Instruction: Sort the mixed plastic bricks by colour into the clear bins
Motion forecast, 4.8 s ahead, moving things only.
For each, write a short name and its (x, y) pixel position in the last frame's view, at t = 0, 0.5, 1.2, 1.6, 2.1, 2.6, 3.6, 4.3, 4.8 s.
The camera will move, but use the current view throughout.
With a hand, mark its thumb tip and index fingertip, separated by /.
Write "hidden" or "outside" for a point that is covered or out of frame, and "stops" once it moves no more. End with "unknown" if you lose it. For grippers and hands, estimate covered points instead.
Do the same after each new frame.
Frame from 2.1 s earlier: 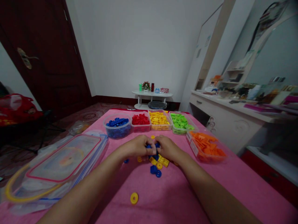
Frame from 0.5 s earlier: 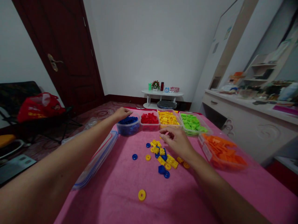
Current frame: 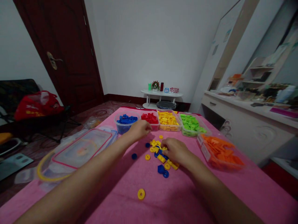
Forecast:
handful of blue bricks: hidden hidden hidden hidden (158, 136) (152, 136) hidden hidden hidden
left hand: (147, 130)/(150, 130) (151, 146)/(152, 143) (135, 148)/(142, 149) (136, 157)/(139, 159) (159, 138)/(160, 134) (157, 129)/(158, 130) unknown
right hand: (165, 152)/(162, 147) (158, 149)/(154, 147) (156, 155)/(154, 151) (163, 150)/(160, 147) (170, 138)/(167, 137) (164, 132)/(163, 133) (172, 151)/(169, 150) (163, 147)/(164, 146) (166, 129)/(162, 132)

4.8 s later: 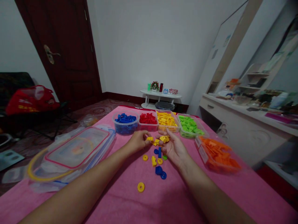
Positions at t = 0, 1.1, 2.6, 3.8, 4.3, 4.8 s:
handful of yellow bricks: (159, 140) (170, 117) hidden hidden hidden hidden
handful of yellow bricks: hidden hidden (159, 143) (157, 138) (168, 132) (163, 137)
left hand: (152, 140)/(152, 138) (152, 141)/(154, 141) (151, 142)/(154, 141) (153, 135)/(155, 132) (143, 159)/(147, 156) (145, 163)/(148, 161)
right hand: (166, 130)/(161, 132) (169, 113)/(169, 115) unknown

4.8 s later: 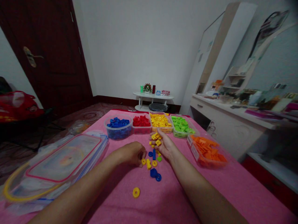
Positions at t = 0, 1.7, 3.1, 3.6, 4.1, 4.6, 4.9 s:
small green brick: (159, 159) (159, 159) (173, 131) hidden hidden hidden hidden
handful of yellow bricks: (156, 139) (162, 119) hidden hidden hidden hidden hidden
left hand: (139, 167)/(143, 164) (143, 144)/(145, 144) (150, 149)/(153, 147) (151, 149)/(156, 146) (147, 144)/(151, 146) (146, 166)/(156, 164) (149, 168)/(154, 163)
right hand: (158, 127)/(152, 134) (162, 120)/(162, 120) (175, 133)/(175, 132) (175, 148)/(172, 146) (161, 143)/(159, 140) (159, 156)/(156, 153) (160, 144)/(157, 138)

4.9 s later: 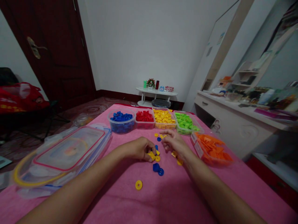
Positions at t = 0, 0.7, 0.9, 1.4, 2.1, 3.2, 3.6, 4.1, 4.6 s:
yellow wheel piece: (157, 158) (157, 158) (157, 158) (157, 158) (157, 158) (157, 158) (157, 158) (146, 153) hidden
handful of yellow bricks: (152, 156) (142, 128) (156, 141) (172, 125) hidden hidden hidden hidden hidden
handful of yellow bricks and wheels: hidden hidden hidden (176, 159) (176, 159) (177, 157) (167, 158) (163, 159) (162, 158)
left hand: (152, 162)/(157, 158) (137, 119)/(144, 121) (157, 125)/(162, 125) (146, 129)/(150, 132) (149, 136)/(152, 135) (150, 139)/(153, 138) (155, 145)/(159, 142) (145, 159)/(152, 163) (139, 192)/(143, 192)
right hand: (164, 140)/(161, 134) (157, 138)/(158, 143) (161, 133)/(155, 135) (172, 119)/(168, 118) (159, 127)/(161, 127) (183, 156)/(180, 154) (171, 159)/(167, 157) (165, 159)/(159, 158) (167, 161)/(161, 159)

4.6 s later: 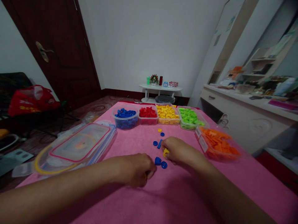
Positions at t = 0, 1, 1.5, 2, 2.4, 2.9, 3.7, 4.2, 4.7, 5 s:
chunky blue brick: (158, 161) (158, 161) (158, 161) (158, 161) (158, 161) (158, 161) (160, 159) (154, 142) (118, 105) hidden
long blue brick: (179, 144) (179, 144) (179, 144) (179, 144) (179, 144) (166, 135) (162, 143) stops
handful of yellow bricks and wheels: (166, 152) (163, 116) hidden hidden hidden hidden hidden hidden hidden hidden
left hand: (143, 183)/(146, 182) (164, 109)/(168, 112) (169, 116)/(170, 116) unknown
right hand: (170, 155)/(164, 153) (210, 97)/(206, 100) (174, 124)/(171, 123) (171, 130)/(166, 126) (174, 136)/(176, 132) (166, 137)/(162, 135) (166, 144)/(162, 142) (159, 130)/(158, 124) (162, 127)/(160, 127) (160, 142)/(156, 137)

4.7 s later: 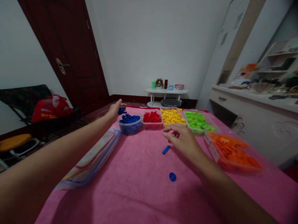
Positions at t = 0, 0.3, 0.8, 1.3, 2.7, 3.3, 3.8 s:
clear bin of orange bricks: (232, 153) (232, 153) (232, 153) (232, 153) (213, 159) (180, 160) (172, 141)
blue wheel piece: (173, 177) (173, 177) (168, 160) hidden hidden hidden hidden
long blue brick: (166, 150) (165, 150) (168, 142) hidden hidden hidden hidden
left hand: (121, 99)/(126, 105) (147, 122)/(149, 124) (173, 163)/(175, 166) unknown
right hand: (166, 133)/(163, 133) (164, 148)/(160, 143) (170, 143)/(171, 145) (164, 138)/(163, 141) (204, 139)/(199, 136) (190, 149)/(193, 150) (184, 131)/(189, 137)

